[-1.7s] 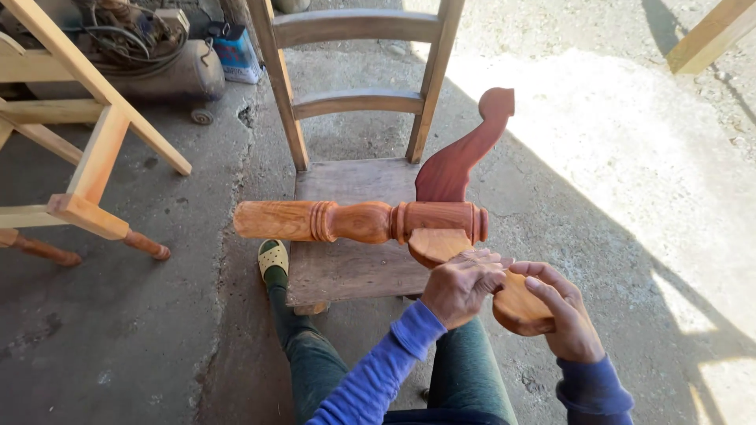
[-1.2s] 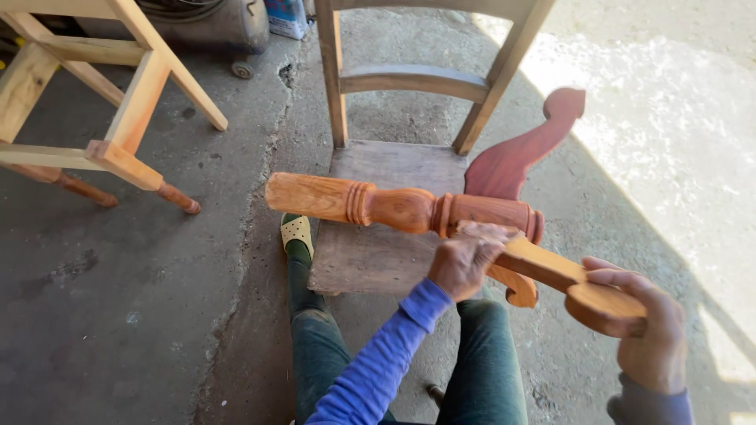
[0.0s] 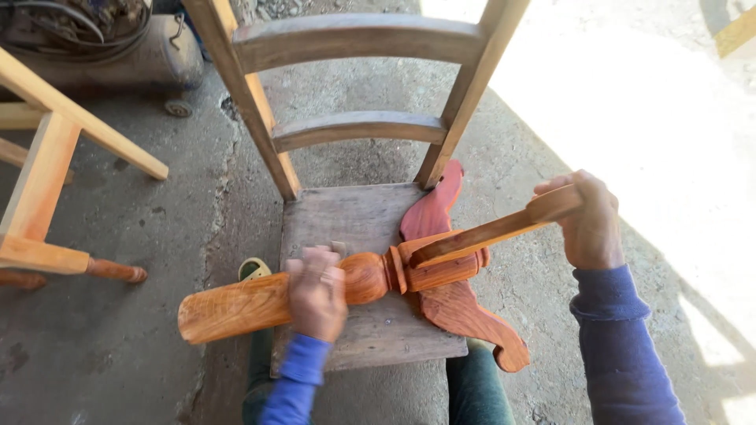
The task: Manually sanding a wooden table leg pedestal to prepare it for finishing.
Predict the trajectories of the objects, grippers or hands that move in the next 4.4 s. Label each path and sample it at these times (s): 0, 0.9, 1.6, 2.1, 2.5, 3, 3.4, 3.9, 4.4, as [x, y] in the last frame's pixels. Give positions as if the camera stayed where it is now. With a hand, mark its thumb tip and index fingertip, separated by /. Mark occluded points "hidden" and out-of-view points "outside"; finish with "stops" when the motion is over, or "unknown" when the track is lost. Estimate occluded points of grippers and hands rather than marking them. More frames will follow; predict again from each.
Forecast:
three-legged wooden table pedestal: [399, 268] [411, 267] [407, 266] [400, 273] [394, 277] [387, 269] [394, 272] [404, 275] [419, 281]
folded maroon sandpaper: [324, 251] [497, 239] [477, 230] [495, 229] [467, 245] [417, 237] [424, 263] [464, 237] [498, 221]
left hand: [337, 269]/[333, 253] [504, 259]/[516, 230] [482, 262]/[494, 234] [497, 254]/[501, 231] [482, 271]/[481, 247] [423, 249]/[420, 231] [413, 241]/[411, 229] [484, 256]/[479, 233] [499, 243]/[498, 219]
right hand: [588, 174]/[557, 183] [579, 186]/[554, 199] [588, 182]/[565, 192] [592, 189]/[569, 198] [590, 191]/[569, 204] [599, 180]/[579, 197] unknown

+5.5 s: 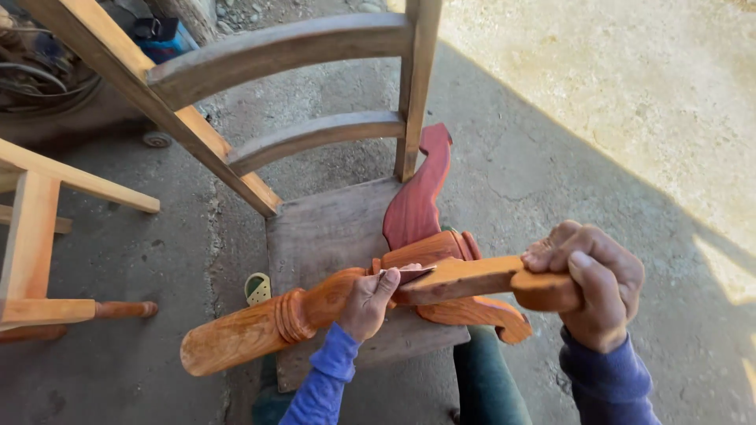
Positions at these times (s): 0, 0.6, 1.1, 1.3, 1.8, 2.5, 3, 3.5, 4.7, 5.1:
three-legged wooden table pedestal: [390, 264] [402, 348] [413, 375] [418, 371] [434, 385] [444, 394] [440, 395] [428, 384] [434, 394] [434, 394]
folded maroon sandpaper: [412, 274] [438, 364] [443, 387] outside outside outside outside outside outside outside
left hand: [409, 272]/[426, 270] [438, 377]/[444, 355] [459, 414]/[457, 401] outside [408, 392]/[430, 395] outside outside outside outside outside
right hand: [579, 263]/[557, 273] outside outside outside outside outside outside outside outside outside

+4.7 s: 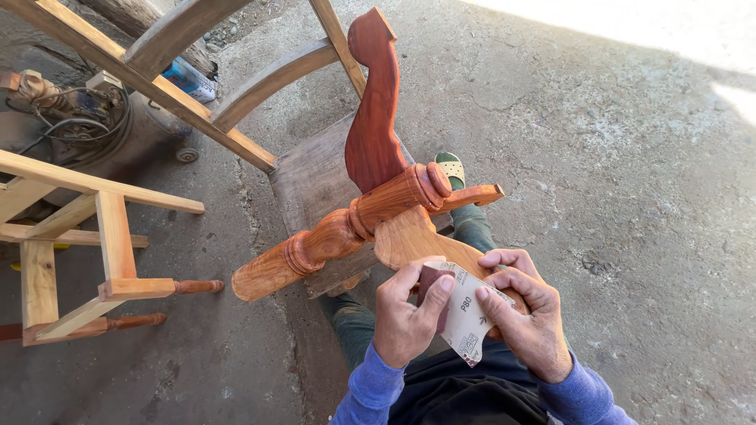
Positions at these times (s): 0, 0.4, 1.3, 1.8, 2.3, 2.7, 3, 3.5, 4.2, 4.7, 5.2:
three-legged wooden table pedestal: [366, 216] [366, 215] [356, 217] [360, 226] [350, 218] [368, 225] [366, 230] [379, 236] [380, 246] [372, 238] [364, 230]
folded maroon sandpaper: [457, 307] [451, 311] [475, 284] [419, 260] [447, 258] [430, 267] [410, 248] [461, 287] [481, 327] [438, 257] [424, 257]
left hand: [446, 280]/[441, 257] [408, 284]/[416, 241] [471, 303]/[464, 263] [429, 266]/[432, 247] [438, 271]/[440, 258] [438, 282]/[439, 267] [419, 255]/[415, 239] [474, 311]/[470, 290] [475, 332]/[481, 316] [443, 265]/[441, 249] [420, 252]/[409, 230]
right hand: [481, 293]/[481, 295] [480, 289]/[483, 300] [509, 282]/[500, 293] [532, 298]/[520, 288] [526, 275]/[510, 266] [550, 326]/[536, 312] [539, 330]/[539, 284] [541, 325]/[507, 322] [534, 339]/[497, 333] [527, 323]/[491, 323] [521, 313]/[486, 313]

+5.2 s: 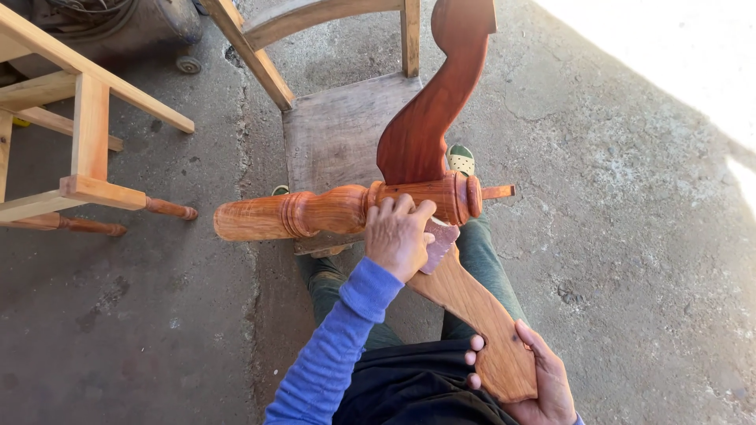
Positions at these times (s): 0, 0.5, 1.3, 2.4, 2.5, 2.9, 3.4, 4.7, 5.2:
three-legged wooden table pedestal: [380, 198] [382, 204] [379, 199] [355, 196] [358, 204] [352, 197] [350, 199] [369, 218] [339, 213]
folded maroon sandpaper: [438, 244] hidden hidden [484, 295] [481, 301] [468, 276] [455, 250] [390, 149] [320, 166]
left hand: [434, 238]/[431, 213] [512, 257]/[514, 254] [480, 219]/[466, 227] [521, 225]/[491, 247] [505, 225]/[476, 251] [487, 183]/[472, 211] [488, 170]/[477, 185] [433, 88]/[411, 99] [321, 68]/[330, 86]
right hand: [521, 325]/[482, 316] [521, 325]/[481, 324] [523, 314]/[478, 309] [504, 292]/[469, 291] [515, 295]/[479, 301] [523, 231]/[471, 247] [515, 225]/[476, 227] unknown

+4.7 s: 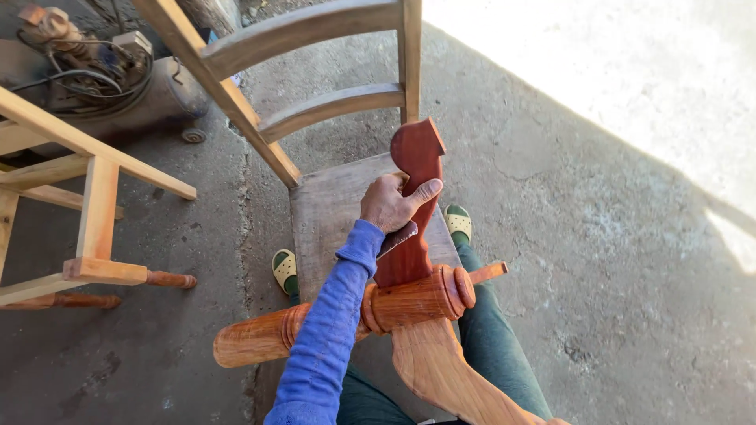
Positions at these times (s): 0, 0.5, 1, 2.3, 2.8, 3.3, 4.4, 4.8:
three-legged wooden table pedestal: [380, 307] [367, 338] [384, 303] [377, 310] [374, 218] [433, 241] [471, 211] [436, 214]
folded maroon sandpaper: [398, 238] [342, 281] [327, 324] [426, 260] [457, 192] [532, 205] [382, 247] [340, 259]
left hand: [437, 187]/[415, 190] [346, 201]/[348, 202] [192, 191]/[272, 163] [469, 160]/[433, 125] [479, 149]/[462, 134] [545, 167]/[520, 159] [479, 173]/[458, 176] [327, 223]/[321, 236]

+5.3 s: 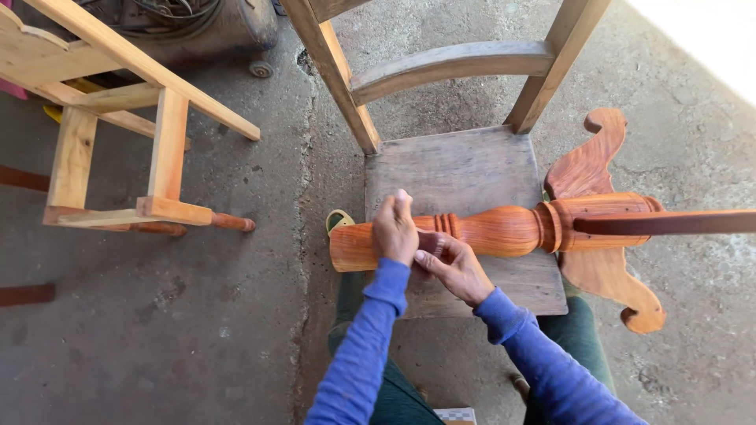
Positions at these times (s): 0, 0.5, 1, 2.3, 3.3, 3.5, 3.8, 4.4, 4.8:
three-legged wooden table pedestal: [553, 226] [553, 226] [552, 212] [552, 220] [553, 231] [564, 227] [564, 230] [563, 233] [572, 233]
folded maroon sandpaper: [428, 246] [403, 249] [445, 226] [414, 223] [431, 233] [353, 246] [433, 242] [424, 238] [443, 238]
left hand: [401, 193]/[406, 200] [392, 250]/[401, 249] [456, 243]/[450, 210] [443, 228]/[435, 216] [445, 239]/[436, 227] [363, 246]/[352, 234] [465, 255]/[452, 235] [457, 250]/[447, 228] [450, 244]/[445, 226]
right hand: [420, 255]/[413, 237] [433, 270]/[427, 268] [472, 249]/[477, 206] [474, 254]/[475, 209] [477, 269]/[474, 218] [488, 271]/[490, 214] [490, 272]/[492, 222] [485, 266]/[494, 217] [493, 267]/[499, 218]

